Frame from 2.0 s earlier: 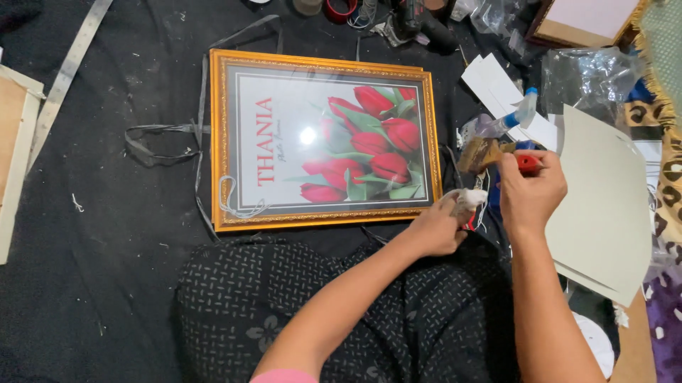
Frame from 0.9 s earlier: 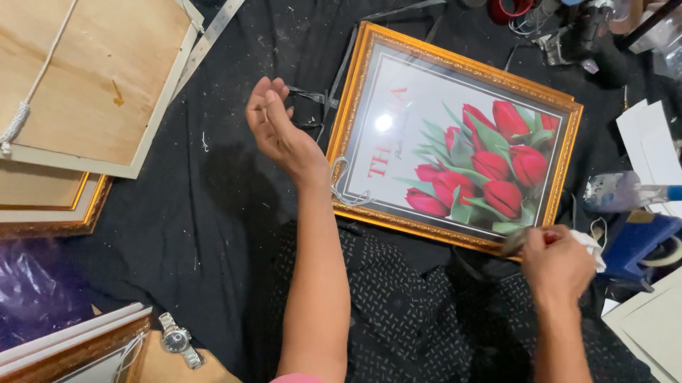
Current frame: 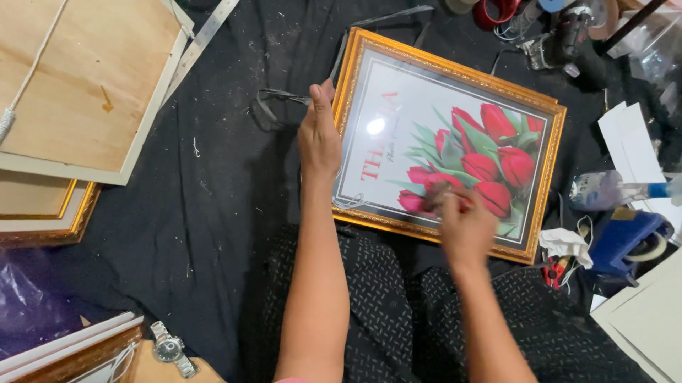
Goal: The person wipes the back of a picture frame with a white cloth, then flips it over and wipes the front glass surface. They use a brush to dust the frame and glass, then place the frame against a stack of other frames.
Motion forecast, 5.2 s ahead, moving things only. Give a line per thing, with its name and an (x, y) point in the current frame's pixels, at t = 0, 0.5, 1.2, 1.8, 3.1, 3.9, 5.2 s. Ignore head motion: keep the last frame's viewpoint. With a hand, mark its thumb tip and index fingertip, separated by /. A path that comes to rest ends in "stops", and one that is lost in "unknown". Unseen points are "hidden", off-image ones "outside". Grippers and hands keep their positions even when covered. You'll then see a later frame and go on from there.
red-handled paintbrush: (449, 199) (537, 185) (512, 149) (366, 99) (536, 132) (568, 111) (371, 37)
left hand: (312, 92)/(330, 84) (290, 90)/(313, 85) (307, 92)/(326, 91) (314, 92)/(329, 96) (388, 118)/(378, 116) (382, 142)/(345, 120) (368, 124)/(332, 109)
right hand: (453, 199)/(453, 195) (542, 186)/(543, 179) (518, 154)/(515, 148) (374, 101)/(372, 95) (537, 125)/(536, 126) (579, 98)/(576, 107) (384, 16)/(390, 34)

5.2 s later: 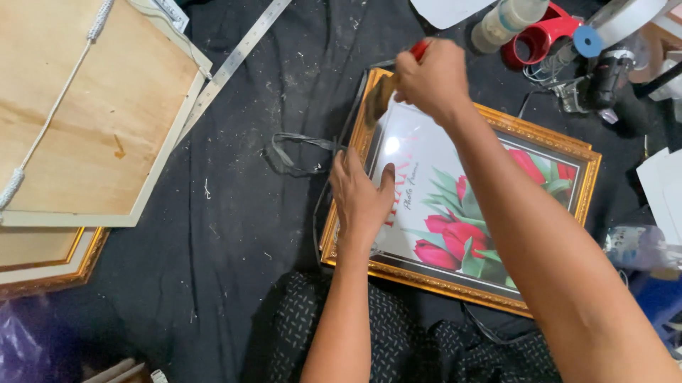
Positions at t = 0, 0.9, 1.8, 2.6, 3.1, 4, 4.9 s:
red-handled paintbrush: (396, 79) (617, 127) (554, 112) (503, 76) (434, 62) (606, 163) (598, 327)
left hand: (389, 167)/(351, 147) (454, 213)/(446, 177) (433, 185)/(407, 154) (425, 178)/(406, 155) (421, 179)/(401, 156) (422, 178)/(400, 156) (403, 168)/(381, 148)
right hand: (412, 58)/(417, 76) (635, 109)/(641, 123) (558, 103)/(558, 104) (508, 64)/(503, 68) (441, 47)/(441, 57) (617, 151)/(616, 154) (602, 323)/(601, 319)

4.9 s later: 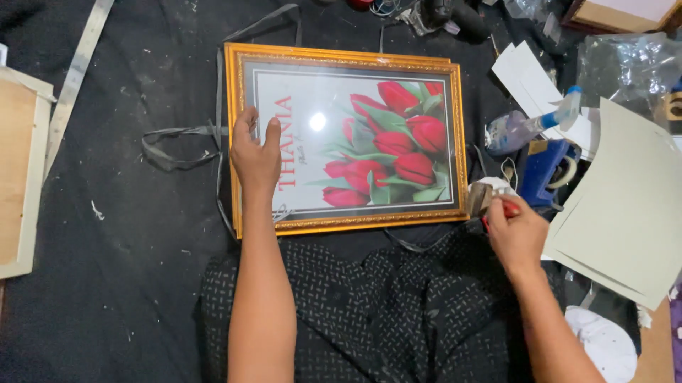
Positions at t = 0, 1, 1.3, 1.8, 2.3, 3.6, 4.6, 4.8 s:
red-handled paintbrush: (491, 203) (293, 229) (255, 215) (222, 60) (275, 13) (499, 58) (434, 48) (430, 80)
left hand: (274, 121)/(252, 110) (169, 115)/(168, 108) (152, 123)/(158, 116) (199, 116)/(199, 109) (231, 118)/(218, 115) (259, 122)/(232, 115) (273, 128)/(251, 116) (281, 129)/(259, 115)
right hand: (492, 198)/(492, 196) (304, 235)/(297, 227) (258, 209)/(254, 202) (220, 49)/(228, 57) outside/(286, 4) (506, 45)/(503, 50) (436, 26)/(445, 40) (432, 65)/(436, 70)

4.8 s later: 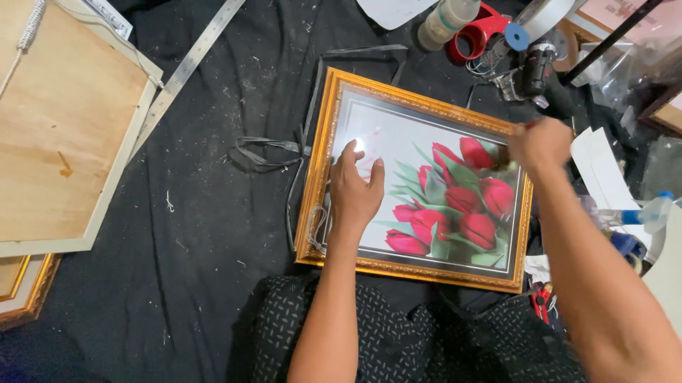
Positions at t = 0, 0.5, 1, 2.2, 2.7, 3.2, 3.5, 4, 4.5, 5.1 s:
red-handled paintbrush: (515, 143) (356, 58) (368, 42) (347, 55) (515, 153) (407, 93) (552, 243) (485, 300) (504, 275) (311, 218)
gold picture frame with red tulip print: (417, 181) (416, 184) (415, 185) (422, 180) (417, 183) (422, 184) (422, 184) (442, 213) (418, 190) (431, 184)
left hand: (379, 163)/(356, 142) (361, 156)/(338, 139) (351, 155)/(329, 137) (355, 156)/(334, 140) (357, 155)/(339, 140) (339, 154)/(321, 140) (359, 155)/(341, 139) (486, 328)/(473, 269) (528, 284)/(508, 271) (335, 228)/(315, 228)
right hand: (522, 130)/(522, 135) (357, 32)/(360, 47) (363, 34)/(366, 39) (360, 41)/(359, 52) (525, 139)/(524, 144) (417, 86)/(411, 89) (556, 234)/(559, 245) (485, 298)/(485, 288) (531, 229)/(525, 229) (515, 221)/(509, 219)

